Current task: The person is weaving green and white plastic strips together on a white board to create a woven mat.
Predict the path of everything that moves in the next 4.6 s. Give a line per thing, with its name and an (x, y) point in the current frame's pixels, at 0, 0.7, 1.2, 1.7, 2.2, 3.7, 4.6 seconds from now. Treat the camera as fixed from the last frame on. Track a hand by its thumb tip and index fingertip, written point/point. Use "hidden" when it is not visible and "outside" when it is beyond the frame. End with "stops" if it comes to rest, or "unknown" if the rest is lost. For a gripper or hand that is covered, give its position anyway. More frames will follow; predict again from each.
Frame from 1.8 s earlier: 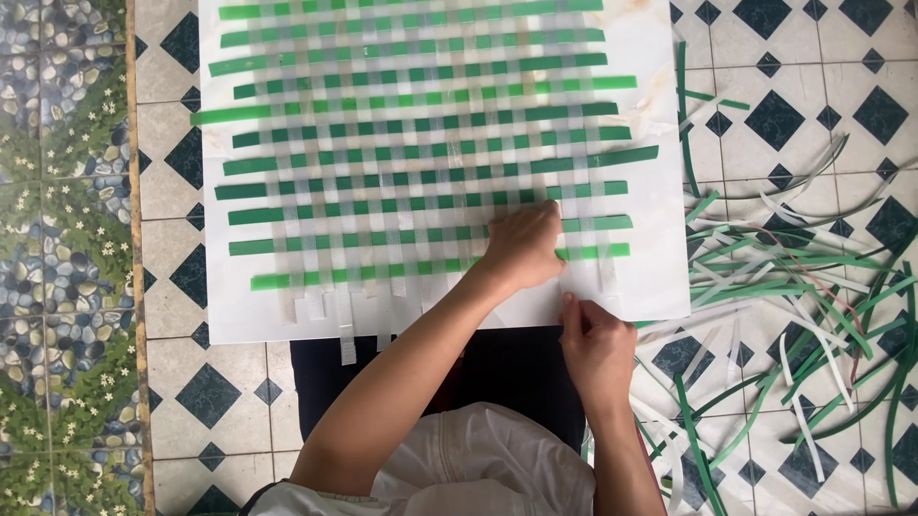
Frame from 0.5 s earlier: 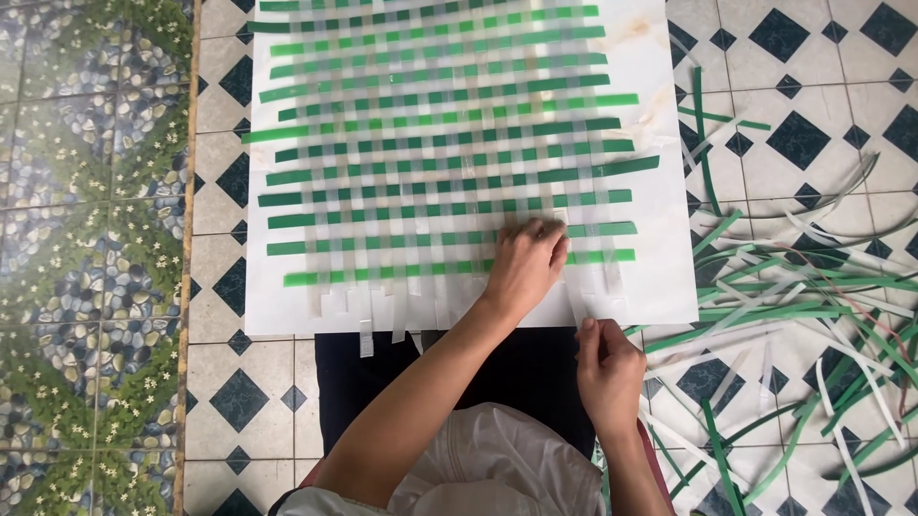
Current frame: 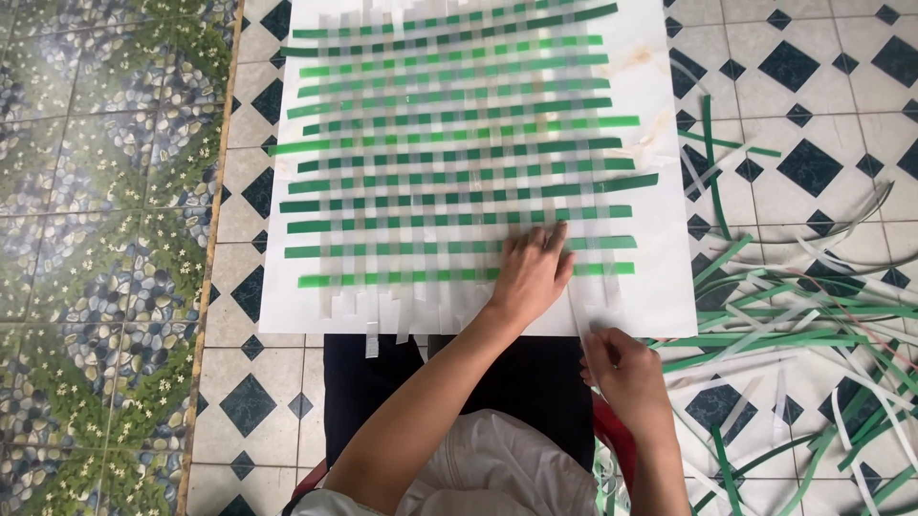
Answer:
translucent white plastic strip: (579, 315) (574, 296) (574, 294) (575, 300) (575, 293) (576, 288) (572, 286)
left hand: (572, 255)/(562, 222) (565, 238)/(561, 204) (567, 247)/(560, 200) (569, 228)/(560, 188) (553, 186)/(558, 180) (558, 186)/(554, 158) (565, 195)/(557, 162)
right hand: (588, 338)/(584, 356) (583, 320)/(578, 340) (582, 320)/(576, 337) (583, 335)/(590, 359) (582, 326)/(581, 350) (586, 335)/(579, 355) (580, 329)/(573, 347)

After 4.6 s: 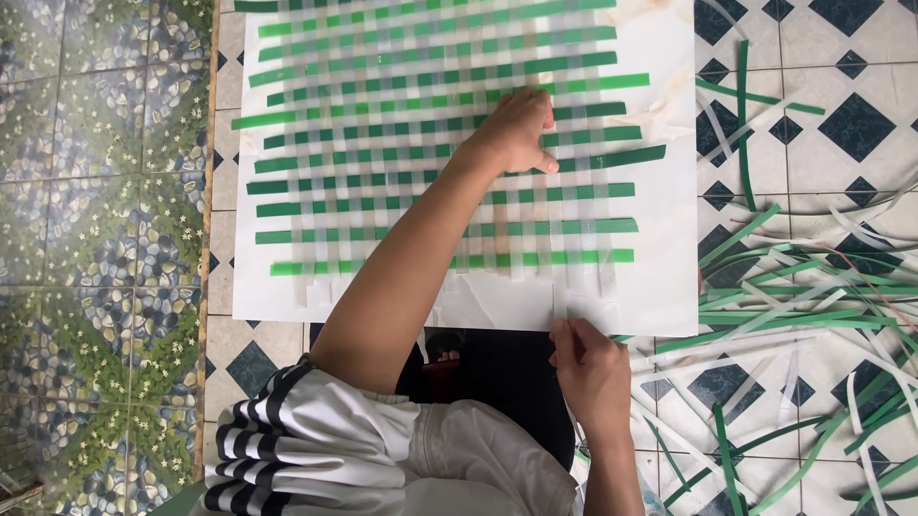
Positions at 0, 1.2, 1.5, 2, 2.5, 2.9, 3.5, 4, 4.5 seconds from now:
left hand: (556, 172)/(548, 133) (537, 151)/(540, 152) (512, 153)/(541, 152) (541, 145)/(560, 146) (547, 117)/(543, 122) (558, 118)/(555, 124) (561, 235)/(560, 243) (537, 225)/(539, 228) (546, 106)/(546, 112)

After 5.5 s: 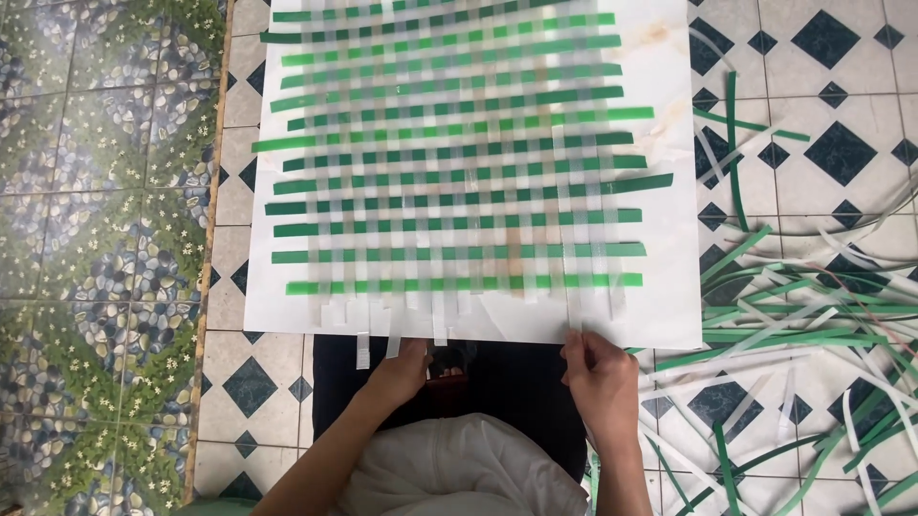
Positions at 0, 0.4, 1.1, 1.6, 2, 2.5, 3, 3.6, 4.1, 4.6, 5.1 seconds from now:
left hand: (429, 361)/(427, 359) (503, 406)/(510, 377) (565, 187)/(549, 143) (565, 179)/(553, 131) (562, 165)/(552, 142) (559, 137)/(555, 123) (551, 131)/(552, 123) (563, 146)/(553, 119) (562, 161)/(554, 121) (563, 165)/(553, 106) (565, 159)/(557, 86)
right hand: (574, 337)/(566, 367) (571, 332)/(562, 363) (583, 358)/(573, 382) (581, 345)/(571, 374) (586, 360)/(576, 388) (592, 362)/(579, 388) (588, 352)/(575, 381) (575, 356)/(566, 384) (577, 348)/(566, 377) (576, 348)/(567, 376) (581, 364)/(578, 394)

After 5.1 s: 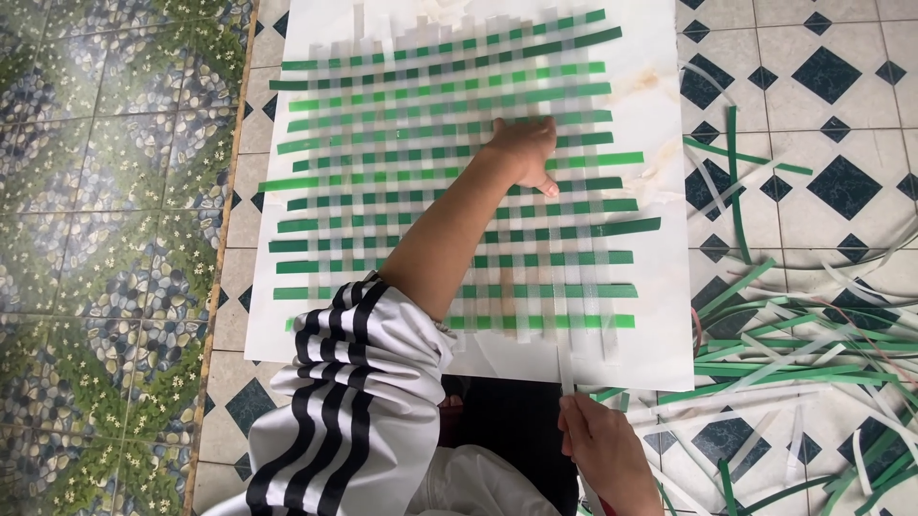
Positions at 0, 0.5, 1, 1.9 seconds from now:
left hand: (556, 198)/(549, 127) (554, 175)/(546, 136) (548, 148)/(543, 120) (544, 137)/(544, 121)
right hand: (569, 402)/(567, 434) (571, 396)/(566, 422) (577, 395)/(571, 423) (575, 384)/(564, 402)

